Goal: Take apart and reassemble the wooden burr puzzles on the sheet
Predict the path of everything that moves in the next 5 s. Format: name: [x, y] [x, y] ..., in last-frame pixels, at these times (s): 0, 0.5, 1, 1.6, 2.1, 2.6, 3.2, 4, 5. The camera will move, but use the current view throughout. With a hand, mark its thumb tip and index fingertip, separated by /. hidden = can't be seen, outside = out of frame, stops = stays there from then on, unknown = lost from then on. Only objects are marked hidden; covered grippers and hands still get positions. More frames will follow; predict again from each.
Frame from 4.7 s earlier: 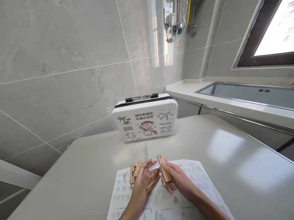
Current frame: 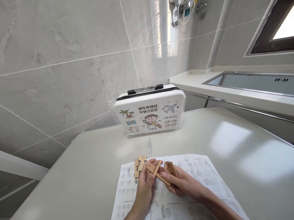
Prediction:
dark wooden burr puzzle: [162, 172] [165, 165] [171, 161] [171, 185] [166, 185] [161, 170] [164, 170] [162, 160] [162, 165]
left hand: [150, 172]/[155, 161] [139, 163]/[152, 160] [158, 168]/[162, 161] [169, 179]/[167, 187] [167, 176]/[165, 194] [154, 166]/[157, 183] [157, 168]/[159, 184] [150, 164]/[154, 157] [154, 175]/[154, 160]
right hand: [162, 172]/[168, 180] [167, 162]/[176, 165] [168, 156]/[179, 162] [169, 173]/[169, 167] [172, 178]/[167, 171] [169, 156]/[167, 150] [171, 157]/[175, 167] [170, 157]/[170, 162] [166, 165]/[168, 173]

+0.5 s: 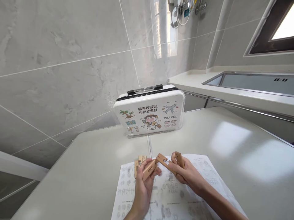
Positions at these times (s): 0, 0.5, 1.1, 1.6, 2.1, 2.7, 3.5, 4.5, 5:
dark wooden burr puzzle: [164, 165] [171, 162] [171, 185] [166, 185] [161, 170] [163, 170] [162, 160] [162, 165] [164, 186]
left hand: [139, 163]/[152, 160] [158, 168]/[161, 161] [169, 179]/[167, 187] [167, 176]/[165, 194] [153, 166]/[157, 183] [157, 168]/[159, 184] [150, 165]/[154, 157] [154, 175]/[154, 160] [152, 186]/[157, 173]
right hand: [167, 162]/[176, 165] [168, 156]/[179, 162] [169, 173]/[169, 167] [172, 178]/[166, 171] [169, 156]/[167, 150] [171, 157]/[175, 167] [170, 157]/[169, 162] [166, 165]/[168, 173] unknown

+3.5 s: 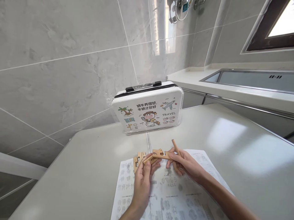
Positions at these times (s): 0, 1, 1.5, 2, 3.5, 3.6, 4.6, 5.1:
dark wooden burr puzzle: [161, 155] [161, 161] [163, 180] [161, 194] [147, 192] [147, 192] [144, 202] [145, 207]
left hand: [149, 160]/[152, 153] [153, 170]/[152, 156] [151, 180]/[156, 168] [155, 208]/[160, 189] [145, 198]/[152, 191] [144, 198]/[151, 191] [142, 200]/[150, 179] [145, 200]/[155, 188]
right hand: [168, 152]/[168, 157] [164, 160]/[167, 168] unknown

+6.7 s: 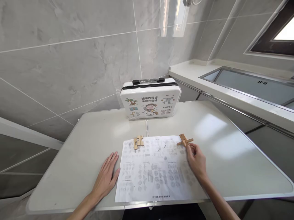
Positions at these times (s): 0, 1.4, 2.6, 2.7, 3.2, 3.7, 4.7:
light notched wooden puzzle piece: [136, 143] [136, 143] [136, 143] [136, 143] [136, 143] [135, 143] [151, 175]
light notched wooden puzzle piece: [139, 141] [139, 141] [139, 141] [139, 141] hidden hidden [156, 177]
light notched wooden puzzle piece: [142, 141] [142, 141] [142, 141] [142, 141] hidden hidden [161, 176]
left hand: [119, 169]/[118, 155] [117, 169]/[119, 156] [117, 169]/[119, 157] [117, 169]/[119, 157] [118, 169]/[119, 157] [118, 170]/[119, 159] [153, 172]/[153, 172]
right hand: [187, 145]/[187, 146] [183, 144]/[184, 145] [183, 147]/[184, 143] [173, 148]/[172, 143] [137, 151]/[135, 138] [136, 149]/[133, 140] [154, 184]/[149, 167]

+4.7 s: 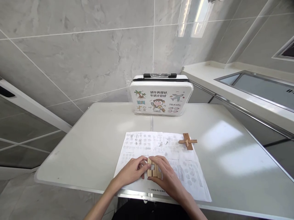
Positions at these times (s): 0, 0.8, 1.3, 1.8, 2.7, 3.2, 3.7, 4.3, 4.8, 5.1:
light notched wooden puzzle piece: [149, 167] [148, 164] [143, 161] [144, 161] [145, 159] [145, 162] stops
light notched wooden puzzle piece: [159, 170] [165, 169] [168, 170] [157, 166] [146, 164] stops
left hand: [151, 164]/[151, 165] [148, 161]/[154, 159] [146, 164]/[149, 154] [147, 167]/[149, 153] [144, 163]/[149, 153] [144, 161]/[149, 153] [144, 161]/[148, 151] [147, 167]/[149, 152] [149, 172]/[149, 154] [149, 173]/[150, 154]
right hand: [151, 177]/[149, 159] [162, 176]/[161, 160] [170, 175]/[169, 173] [161, 171]/[156, 168] [150, 167]/[150, 164] [151, 167]/[150, 164] stops

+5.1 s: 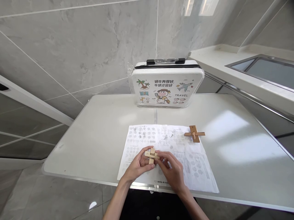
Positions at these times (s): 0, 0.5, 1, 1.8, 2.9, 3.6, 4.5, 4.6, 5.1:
light notched wooden puzzle piece: [152, 156] [153, 156] [153, 157] [154, 160] hidden hidden hidden [153, 150] [151, 156]
light notched wooden puzzle piece: [166, 162] [166, 162] [166, 162] [166, 162] [170, 156] [175, 161] [174, 160] [175, 162] [158, 154]
light notched wooden puzzle piece: [153, 155] [154, 155] [155, 155] [169, 151] [175, 154] [172, 160] [168, 163] [168, 164] [158, 159]
left hand: [155, 166]/[154, 147] [156, 167]/[154, 147] [157, 168]/[153, 148] [159, 168]/[154, 151] [168, 164]/[169, 148] [172, 163]/[177, 150] [174, 173]/[173, 152] [176, 178]/[172, 152] [149, 156]/[150, 149]
right hand: [158, 159]/[156, 157] [160, 159]/[157, 156] [160, 158]/[159, 155] [175, 156]/[174, 155] [182, 159]/[180, 157] [177, 162]/[175, 161] [175, 165]/[172, 165] [175, 166]/[173, 167] [156, 166]/[156, 163]

